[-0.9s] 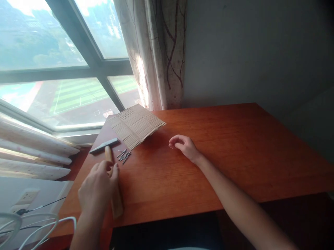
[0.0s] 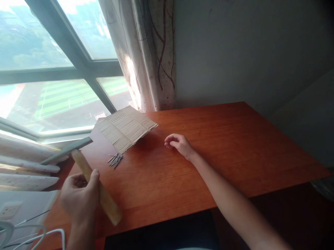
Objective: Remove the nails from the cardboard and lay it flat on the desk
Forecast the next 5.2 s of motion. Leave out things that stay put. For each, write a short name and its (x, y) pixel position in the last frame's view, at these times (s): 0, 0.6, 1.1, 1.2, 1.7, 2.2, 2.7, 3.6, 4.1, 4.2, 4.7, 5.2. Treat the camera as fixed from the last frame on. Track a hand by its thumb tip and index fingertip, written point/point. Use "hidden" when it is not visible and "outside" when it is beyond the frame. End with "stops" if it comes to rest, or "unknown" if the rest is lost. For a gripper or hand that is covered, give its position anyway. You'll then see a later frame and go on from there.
wooden-handled hammer: (90, 176) (161, 168) (181, 147) (181, 144) (190, 143) (199, 146) (200, 144) (199, 142) (199, 142) (199, 142) stops
left hand: (100, 171)/(89, 179) (169, 157)/(160, 160) (185, 141)/(186, 146) (185, 143)/(188, 146) (191, 157)/(191, 159) (186, 164)/(191, 159) (187, 165)/(193, 158) stops
right hand: (170, 144)/(166, 142) (174, 139)/(162, 143) (185, 126)/(179, 127) (186, 124)/(180, 125) (193, 121)/(191, 124) (194, 128)/(198, 134) (194, 127)/(197, 132) (194, 126)/(197, 130) (193, 126)/(197, 131) (194, 127)/(197, 131) (195, 129)/(195, 128) (196, 125)/(197, 123)

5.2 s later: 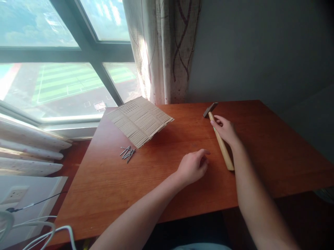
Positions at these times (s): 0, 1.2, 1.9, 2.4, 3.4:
brown cardboard sheet: (140, 121) (143, 118) (181, 151) stops
left hand: (206, 163)/(210, 157) (157, 125)/(151, 117) (188, 159)/(187, 146) (186, 154)/(185, 142) (156, 141)/(157, 133)
right hand: (213, 121)/(213, 119) (189, 135)/(184, 133) (197, 130)/(196, 122) (198, 130)/(196, 123) (204, 127)/(201, 123)

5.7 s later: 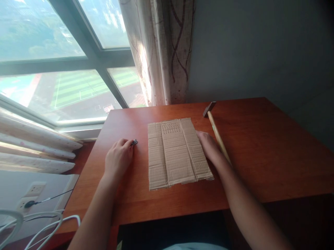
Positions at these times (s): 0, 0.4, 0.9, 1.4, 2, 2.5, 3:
left hand: (133, 146)/(134, 142) (134, 148)/(134, 143) (132, 147)/(135, 143) (132, 143)/(133, 141) (132, 143)/(133, 141) (140, 141)/(137, 135) (138, 137)/(136, 134)

